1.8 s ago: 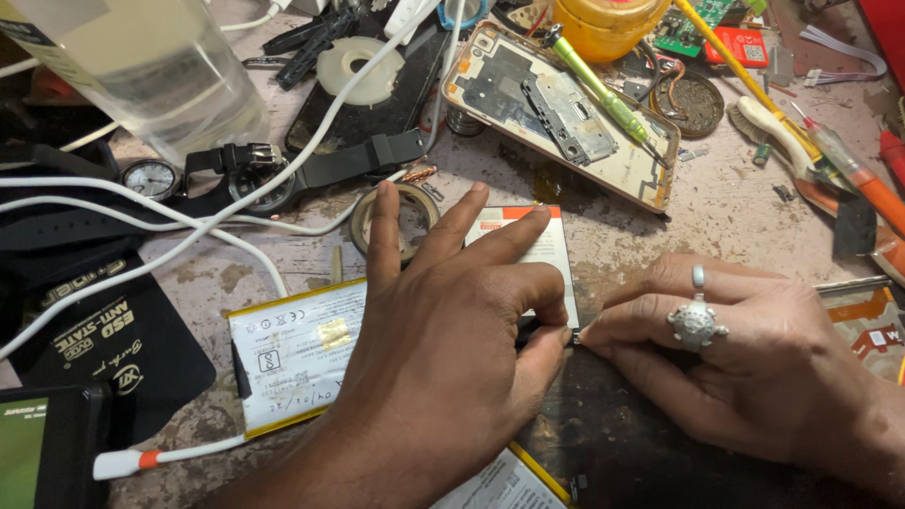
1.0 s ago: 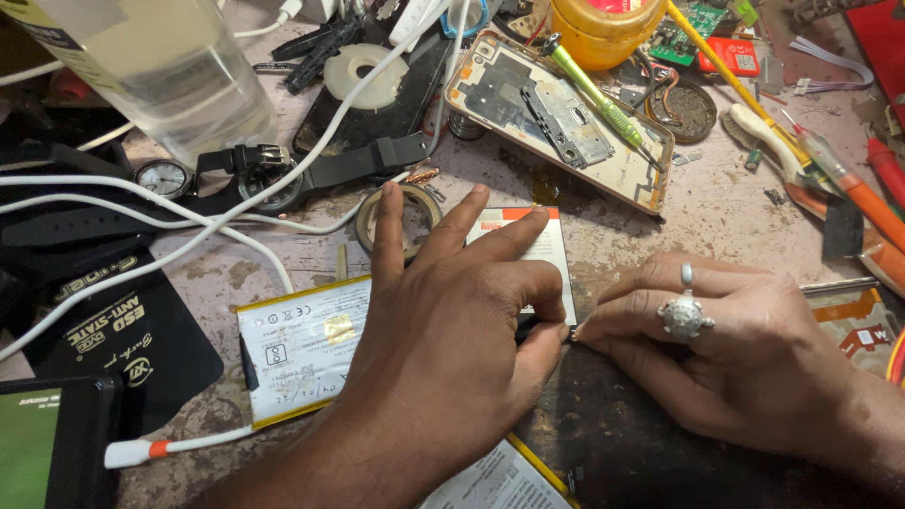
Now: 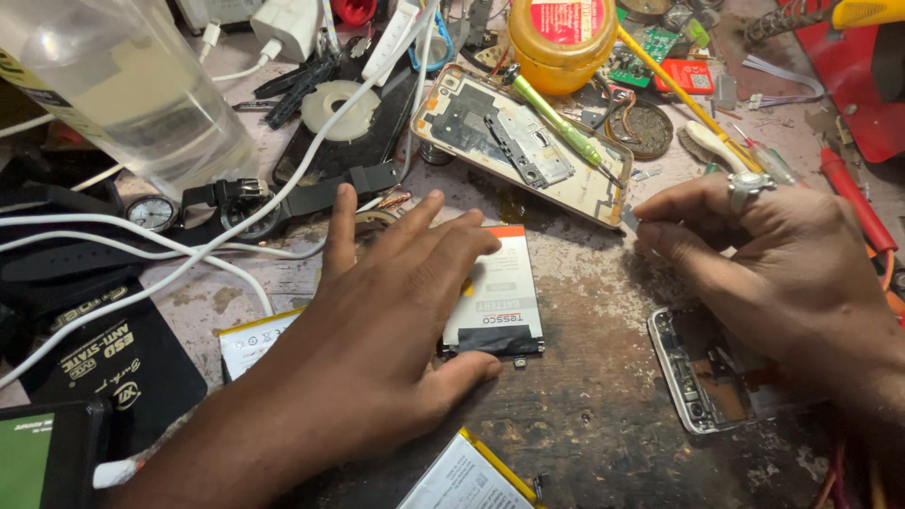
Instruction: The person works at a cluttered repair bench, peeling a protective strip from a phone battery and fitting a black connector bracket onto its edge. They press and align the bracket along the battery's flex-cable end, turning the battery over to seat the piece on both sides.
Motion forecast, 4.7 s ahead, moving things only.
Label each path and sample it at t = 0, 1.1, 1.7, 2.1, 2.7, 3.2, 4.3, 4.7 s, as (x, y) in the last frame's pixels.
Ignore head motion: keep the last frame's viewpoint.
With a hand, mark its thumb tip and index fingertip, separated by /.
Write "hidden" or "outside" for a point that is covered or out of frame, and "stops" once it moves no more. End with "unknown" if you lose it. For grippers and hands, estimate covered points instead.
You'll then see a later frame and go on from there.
Tessco phone battery: (489, 290) (520, 252) stops
small thin grey strip: (631, 221) (613, 261) stops
left hand: (494, 370)/(484, 237) (524, 354)/(501, 164) (529, 355)/(507, 169) (528, 352)/(515, 170) (529, 346)/(514, 173) (534, 347)/(520, 172) (530, 342)/(505, 170) (537, 347)/(501, 172)
right hand: (656, 240)/(648, 222) (621, 333)/(605, 324) (623, 324)/(604, 324) (631, 313)/(608, 322) (629, 318)/(606, 323) (627, 315)/(606, 322) (645, 298)/(608, 314) (634, 308)/(607, 323)

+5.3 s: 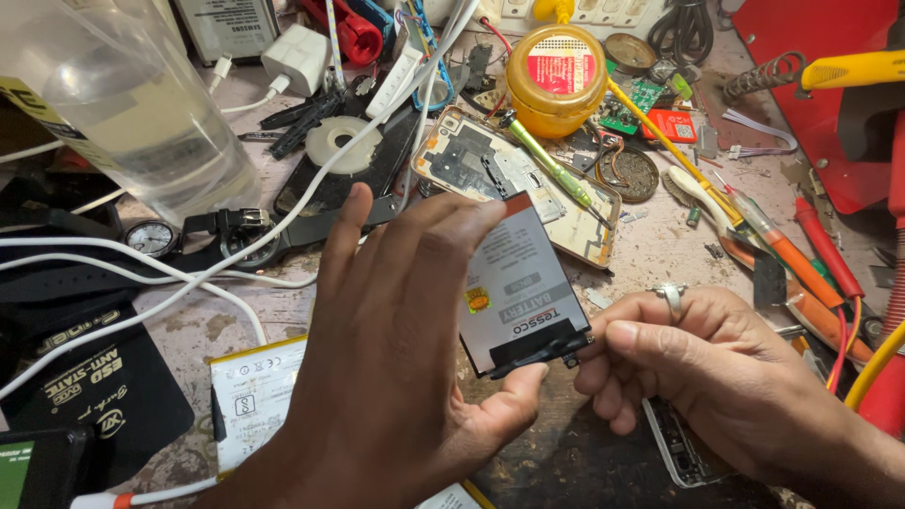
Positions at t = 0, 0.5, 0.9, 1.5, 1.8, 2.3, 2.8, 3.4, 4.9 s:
Tessco phone battery: (515, 286) (517, 355) (555, 428) (580, 446) (598, 453) (605, 459) (605, 462) stops
left hand: (528, 377)/(493, 204) (541, 334)/(478, 277) (550, 379)/(552, 362) (540, 362)/(553, 382) (549, 368)/(554, 395) (546, 375)/(553, 403) (545, 378)/(556, 404) (544, 381)/(552, 408) (538, 393)/(539, 412)
right hand: (633, 328)/(599, 347) (611, 359)/(592, 343) (604, 373)/(584, 360) (596, 383)/(574, 385) (597, 382)/(579, 390) (594, 388)/(571, 401) (592, 391)/(570, 401) (590, 394)/(573, 396) (585, 397)/(574, 398)

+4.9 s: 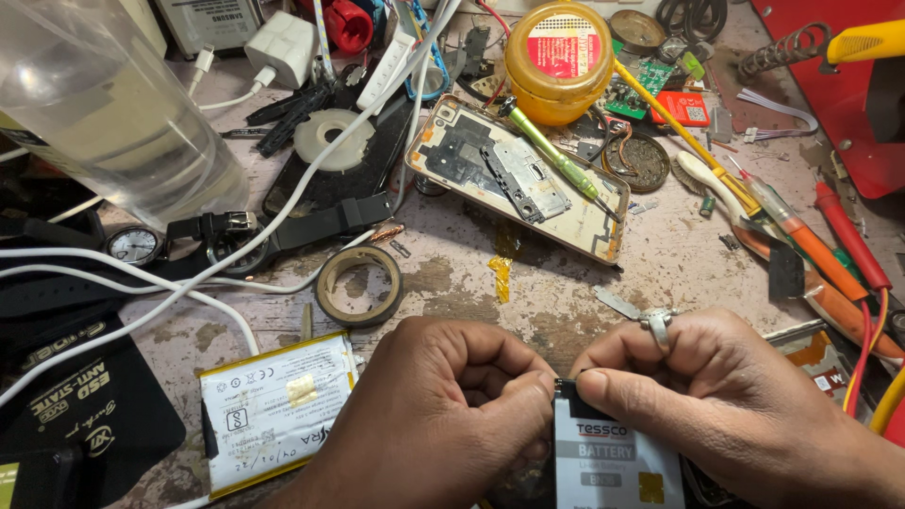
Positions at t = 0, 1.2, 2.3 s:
left hand: (545, 392)/(546, 411) (554, 392)/(550, 402) (553, 369)/(554, 389)

